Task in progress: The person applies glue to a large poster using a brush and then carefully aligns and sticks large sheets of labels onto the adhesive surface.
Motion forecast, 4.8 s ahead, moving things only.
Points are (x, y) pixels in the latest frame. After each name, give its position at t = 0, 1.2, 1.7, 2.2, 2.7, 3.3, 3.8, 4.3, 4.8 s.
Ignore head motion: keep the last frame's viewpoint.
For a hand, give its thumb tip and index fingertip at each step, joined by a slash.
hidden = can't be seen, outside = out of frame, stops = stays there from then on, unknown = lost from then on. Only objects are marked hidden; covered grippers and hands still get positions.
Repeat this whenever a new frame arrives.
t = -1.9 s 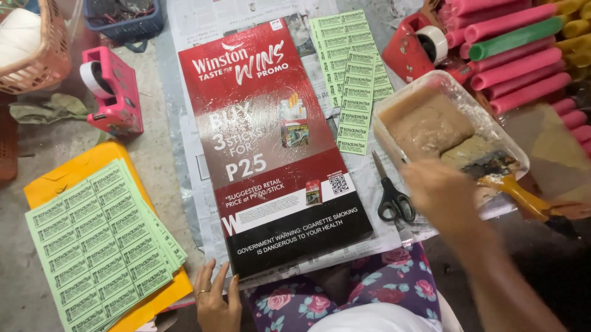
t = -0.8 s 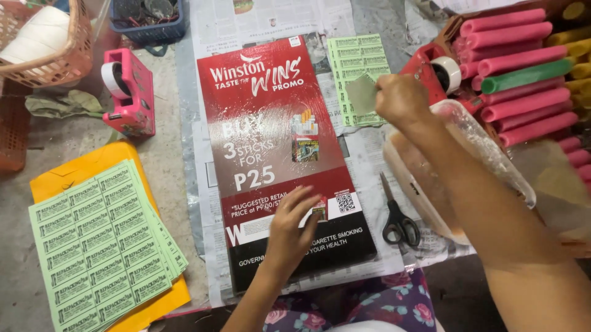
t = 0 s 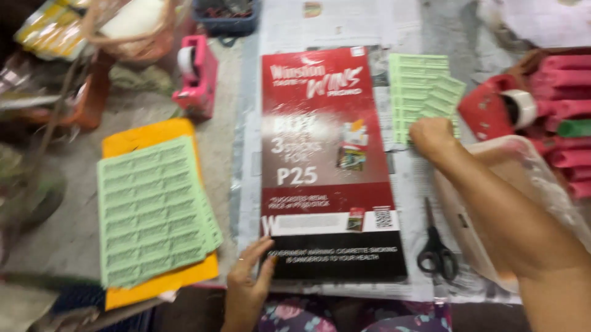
narrow green label strip: (440, 103) (439, 118) stops
green label sheet: (151, 212) (151, 212) (146, 208) (142, 210) (144, 209) (145, 207) (144, 198) (137, 198) (137, 198)
green label sheet: hidden hidden hidden hidden hidden hidden (184, 212) (209, 230) (250, 249)
left hand: (273, 259)/(272, 241) (200, 261)/(194, 248) (177, 248)/(178, 248) (171, 247)/(170, 249) (166, 246)/(165, 249) (169, 248)/(167, 246) (165, 252)/(163, 250) (212, 287)/(219, 278) (205, 312)/(205, 302)
right hand: (422, 133)/(421, 139) (310, 261)/(308, 252) (297, 272)/(294, 262) (201, 237)/(197, 227) (179, 217)/(190, 215) (192, 231)/(195, 219) (208, 234)/(207, 225) (245, 260)/(240, 252) (300, 189)/(286, 191)

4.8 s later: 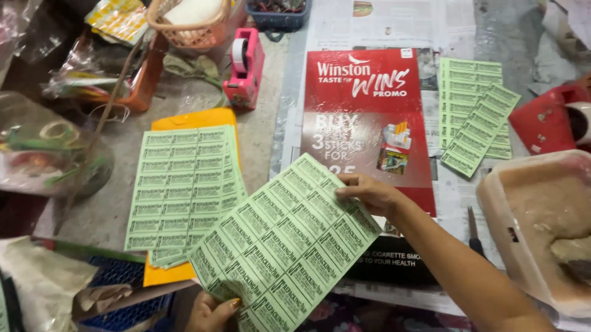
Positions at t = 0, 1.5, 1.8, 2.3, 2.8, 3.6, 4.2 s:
green label sheet: (284, 244) (363, 77) (363, 77) (360, 76) (359, 79) (361, 79) (364, 77)
left hand: (235, 300)/(234, 291) (310, 91)/(298, 79) (309, 88)/(297, 75) (341, 81)/(329, 66) (341, 83)/(330, 67) (324, 76)/(315, 62) (316, 114)/(315, 84)
right hand: (341, 188)/(324, 190) (409, 79)/(416, 67) (410, 74)/(421, 58) (366, 74)/(380, 59) (366, 77)/(380, 60) (367, 77)/(381, 60) (350, 109)/(347, 88)

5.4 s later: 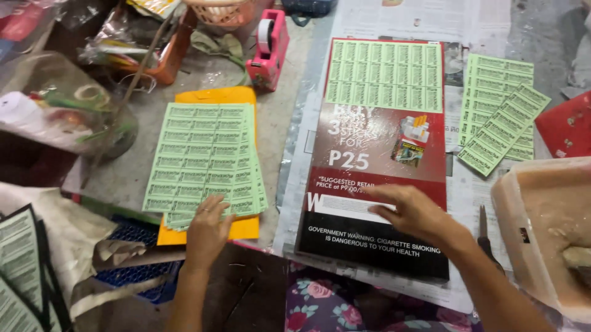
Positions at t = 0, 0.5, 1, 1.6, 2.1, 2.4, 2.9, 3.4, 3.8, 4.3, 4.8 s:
green label sheet: (201, 158) (201, 158) (200, 157) (198, 156) (210, 163) stops
left hand: (233, 217)/(228, 204) (229, 221)/(219, 200) (229, 209)/(216, 196) (206, 201)/(203, 193) (221, 206)/(224, 206) (225, 201)/(231, 198) (241, 204)/(240, 199) (244, 193)/(241, 201) (239, 192)/(237, 201) (240, 193)/(238, 200) (246, 202)/(242, 200)
right hand: (373, 211)/(361, 191) (374, 248)/(364, 227) (357, 253)/(345, 233) (354, 258)/(343, 236) (269, 222)/(262, 209) (247, 189)/(254, 184) (251, 185)/(246, 185) (247, 190)/(245, 184) (247, 190)/(245, 185) (244, 195)/(248, 187) (246, 200)/(255, 175)

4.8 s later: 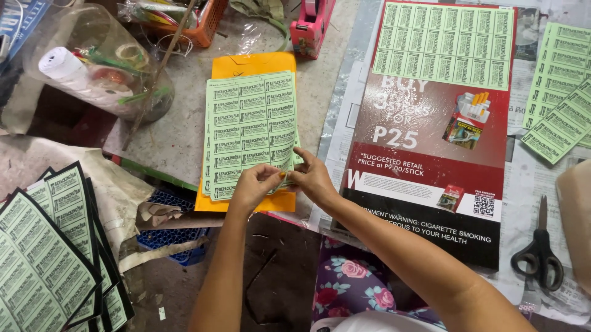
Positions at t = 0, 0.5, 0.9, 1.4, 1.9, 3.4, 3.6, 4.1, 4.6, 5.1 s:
green label sheet: (252, 136) (252, 134) (253, 134) (254, 136) (232, 137) stops
green label sheet: hidden hidden hidden hidden (289, 142) (435, 149) (439, 132) (436, 124) (433, 128) (431, 126)
left hand: (286, 175)/(281, 172) (281, 187)/(281, 172) (284, 185)/(282, 171) (272, 179)/(273, 174) (250, 190)/(240, 176) (363, 151)/(357, 143) (369, 132)/(363, 124) (370, 123)/(363, 113) (369, 126)/(361, 113) (407, 116)/(403, 93)
right hand: (286, 173)/(294, 148) (292, 173)/(296, 147) (293, 172)/(298, 145) (300, 172)/(296, 160) (326, 164)/(321, 152) (509, 164)/(510, 152) (509, 150)/(513, 138) (502, 138)/(506, 128) (493, 142)/(506, 131) (452, 114)/(469, 97)

